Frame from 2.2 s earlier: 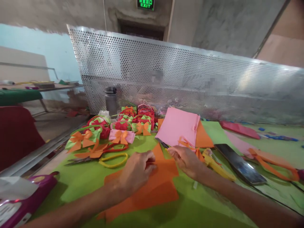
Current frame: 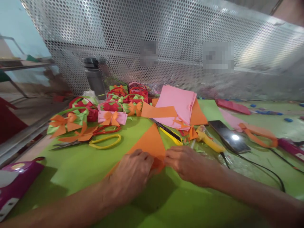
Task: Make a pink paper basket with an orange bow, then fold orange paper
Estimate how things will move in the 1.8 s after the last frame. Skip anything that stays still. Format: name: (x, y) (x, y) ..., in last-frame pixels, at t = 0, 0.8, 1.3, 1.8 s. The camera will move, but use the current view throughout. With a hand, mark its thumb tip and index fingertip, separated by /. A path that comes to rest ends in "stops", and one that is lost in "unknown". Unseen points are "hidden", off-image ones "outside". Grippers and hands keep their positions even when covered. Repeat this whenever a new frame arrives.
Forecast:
large orange paper sheet: (148, 152) (152, 157) (139, 159) (138, 164)
right hand: (174, 162)/(171, 168) (158, 147)/(157, 151) (155, 200)/(151, 154) (160, 171)/(159, 171)

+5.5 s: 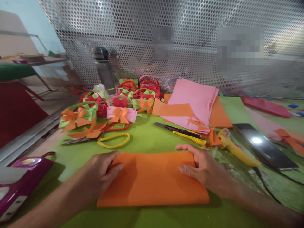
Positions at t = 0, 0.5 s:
large orange paper sheet: (153, 179) (159, 178)
left hand: (124, 166)/(118, 171) (162, 215)/(161, 175)

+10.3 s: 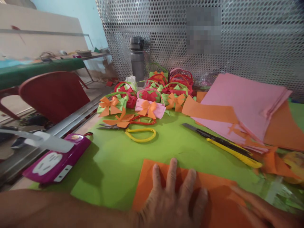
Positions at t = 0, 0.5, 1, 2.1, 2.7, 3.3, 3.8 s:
large orange paper sheet: (188, 196) (183, 196) (183, 194) (187, 204) (189, 202) (185, 200) (185, 199)
left hand: (200, 207)/(205, 190) (183, 202)/(199, 191) (179, 200)/(199, 190) (161, 211)/(168, 175) outside/(206, 193) outside outside

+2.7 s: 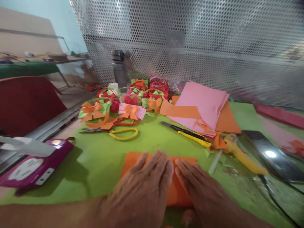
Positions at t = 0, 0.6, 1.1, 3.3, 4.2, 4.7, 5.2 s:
large orange paper sheet: (161, 179) (159, 178) (159, 177) (161, 179) (151, 159) (151, 158) (148, 157)
left hand: (172, 212)/(171, 168) outside/(177, 193) outside/(176, 195) unknown
right hand: (178, 205)/(176, 171) outside/(176, 171) outside/(177, 192) outside/(186, 199) (176, 184)/(177, 153) (177, 165)/(178, 146) (179, 163)/(180, 166)

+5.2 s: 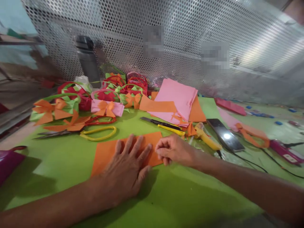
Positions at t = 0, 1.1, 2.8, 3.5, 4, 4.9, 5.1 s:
large orange paper sheet: (128, 154) (130, 150) (143, 150) (143, 148) (143, 151) (139, 152) (138, 152)
left hand: (149, 167)/(151, 147) (129, 187)/(148, 165) unknown
right hand: (158, 153)/(159, 156) (148, 165)/(154, 165) (160, 162)/(160, 166) (158, 164)/(161, 167) stops

